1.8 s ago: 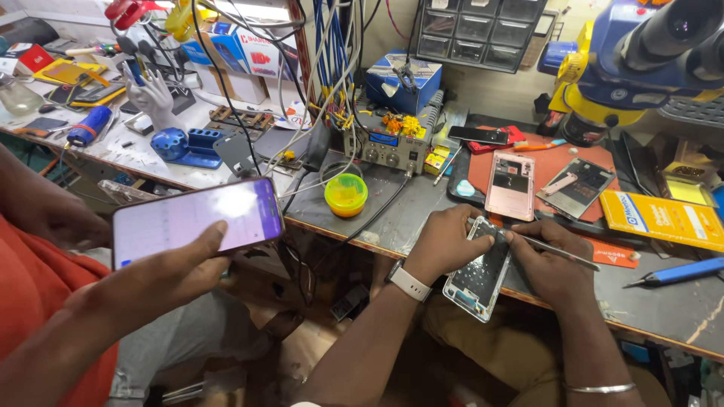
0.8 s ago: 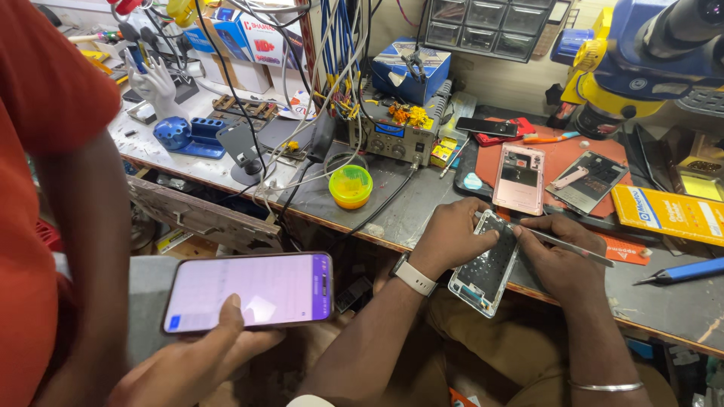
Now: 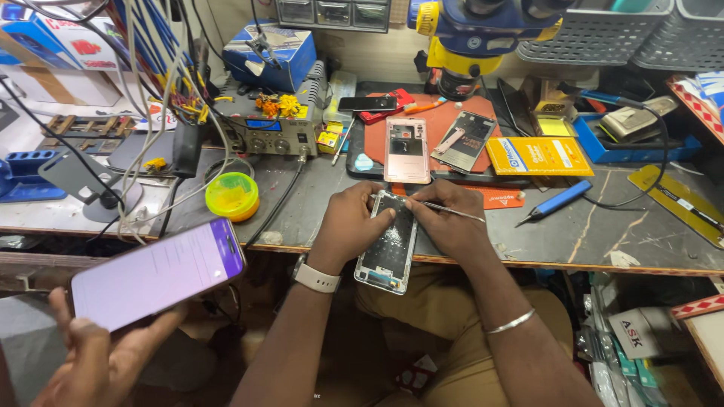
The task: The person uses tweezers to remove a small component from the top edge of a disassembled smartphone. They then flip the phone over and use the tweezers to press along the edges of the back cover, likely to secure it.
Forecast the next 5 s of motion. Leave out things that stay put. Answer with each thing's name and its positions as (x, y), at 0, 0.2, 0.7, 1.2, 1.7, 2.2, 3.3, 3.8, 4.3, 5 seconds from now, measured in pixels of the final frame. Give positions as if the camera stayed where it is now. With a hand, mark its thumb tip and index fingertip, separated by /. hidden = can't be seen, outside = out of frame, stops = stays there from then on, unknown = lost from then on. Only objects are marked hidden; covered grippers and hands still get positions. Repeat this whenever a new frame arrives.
metal tweezers: (446, 209) (448, 209) (452, 212) (449, 206) (450, 205) (452, 207) (450, 212) (458, 216) (453, 216) (446, 236)
left hand: (393, 213)/(381, 189) (396, 214)/(384, 190) (396, 214)/(383, 189) (388, 211)/(376, 186) (390, 210)/(376, 185) (394, 212)/(381, 189) (405, 219)/(394, 194) (405, 218)/(396, 194) (407, 218)/(398, 195) (407, 218)/(391, 195)

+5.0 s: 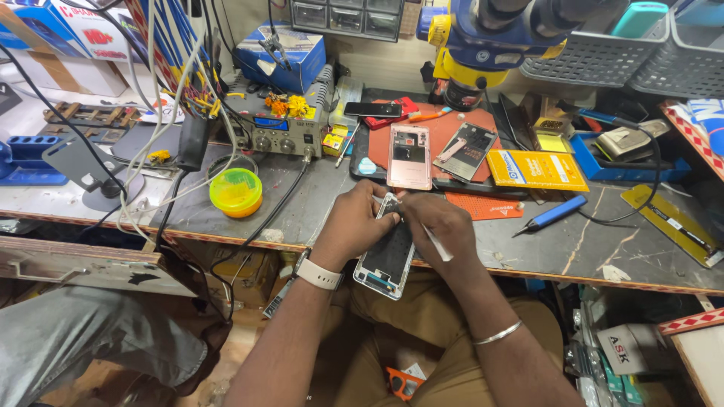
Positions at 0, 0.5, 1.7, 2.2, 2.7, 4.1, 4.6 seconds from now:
metal tweezers: (431, 236) (445, 219) (419, 237) (437, 214) (439, 221) stops
left hand: (396, 219)/(382, 196) (391, 218)/(376, 198) (389, 216)/(372, 204) (387, 219)/(372, 206) (390, 217)/(374, 203) (394, 218)/(377, 210) (396, 217)/(378, 210)
right hand: (405, 211)/(401, 203) (407, 207)/(405, 197) (390, 209)/(383, 197) (408, 198)/(410, 185) (404, 208)/(407, 195) (408, 206)/(407, 193) (409, 205)/(406, 192)

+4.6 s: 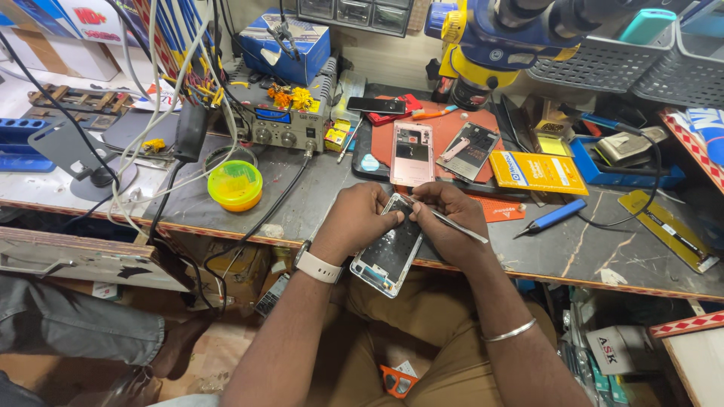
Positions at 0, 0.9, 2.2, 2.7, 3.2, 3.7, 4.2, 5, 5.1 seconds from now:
metal tweezers: (450, 222) (453, 219) (454, 219) (465, 217) (474, 215) (475, 214) (472, 216) (462, 213) (462, 213)
left hand: (402, 219)/(383, 211) (400, 224)/(383, 215) (402, 220)/(386, 212) (403, 221)/(394, 214) (401, 221)/(400, 215) stops
right hand: (416, 207)/(413, 194) (422, 203)/(423, 190) (418, 205)/(420, 198) (424, 207)/(423, 199) (430, 206)/(430, 199) stops

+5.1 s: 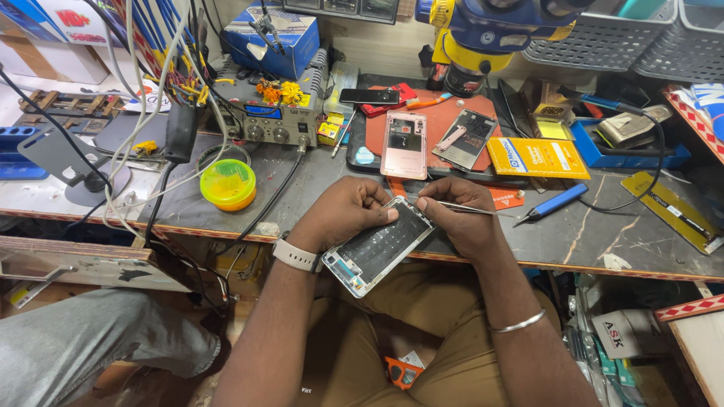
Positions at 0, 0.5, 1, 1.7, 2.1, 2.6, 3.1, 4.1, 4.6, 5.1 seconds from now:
disassembled smartphone frame: (378, 245) (384, 243) (384, 244) (381, 244) (384, 245) (381, 244) (383, 246) (384, 214) (378, 206) (385, 204)
metal tweezers: (455, 206) (456, 218) (471, 212) (449, 210) (458, 214) (447, 223) (438, 229) (448, 218) (467, 215) (495, 217)
left hand: (394, 217)/(394, 213) (400, 215)/(390, 215) (398, 215)/(388, 213) (396, 215)/(385, 213) (399, 215)/(391, 215) (397, 214)/(383, 211) (400, 216)/(386, 214) (373, 206)/(377, 172) (361, 200)/(354, 162) (359, 178)/(363, 160)
right hand: (422, 204)/(422, 197) (414, 207)/(417, 198) (424, 195)/(427, 186) (410, 201)/(411, 191) (420, 200)/(422, 190) (408, 208)/(409, 198) (417, 205)/(418, 197) (414, 201)/(420, 192) (428, 200)/(433, 188) (457, 207)/(461, 200)

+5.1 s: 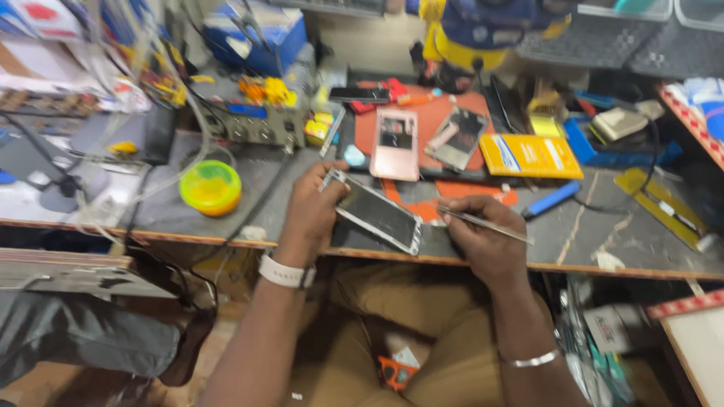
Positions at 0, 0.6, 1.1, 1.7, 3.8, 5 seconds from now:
disassembled smartphone frame: (373, 213) (377, 217) (378, 217) (378, 216) (384, 210) (354, 229)
metal tweezers: (488, 225) (480, 235) (482, 234) (478, 233) (455, 202) (423, 224)
left hand: (345, 185)/(349, 166) (351, 190)/(354, 170) (350, 192)/(355, 175) (350, 191)/(356, 176) (354, 182)/(355, 174) (326, 198)/(327, 189)
right hand: (448, 215)/(452, 208) (443, 229)/(446, 224) (442, 229)/(450, 226) (437, 227)/(445, 225) (406, 204)/(410, 196) (384, 227)/(389, 219)

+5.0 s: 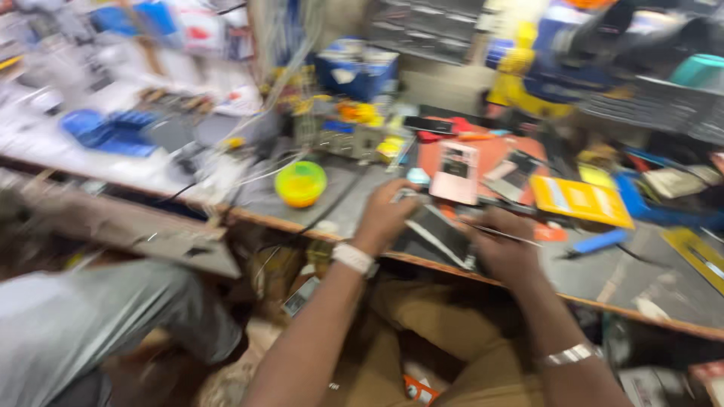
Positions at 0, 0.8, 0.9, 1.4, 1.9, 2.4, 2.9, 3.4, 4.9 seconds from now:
disassembled smartphone frame: (436, 231) (433, 233) (432, 234) (449, 253) (447, 262) (421, 244) (424, 234) (422, 228) (416, 239)
metal tweezers: (502, 234) (495, 239) (473, 224) (532, 278) (528, 277) (467, 242) (464, 223) (464, 218) (450, 231)
left hand: (417, 200)/(417, 193) (416, 208)/(422, 196) (418, 209)/(424, 197) (431, 225)/(437, 211) (430, 230)/(435, 216) (413, 217)/(419, 203) (410, 210)/(416, 198) (409, 205)/(414, 192) (404, 214)/(410, 199)
right hand: (466, 232)/(471, 226) (463, 232)/(471, 228) (447, 220)/(455, 216) (496, 266)/(508, 265) (484, 266)/(496, 261) (443, 236)/(452, 234) (437, 220)/(447, 216) (432, 213)/(439, 209) (422, 222)/(430, 217)

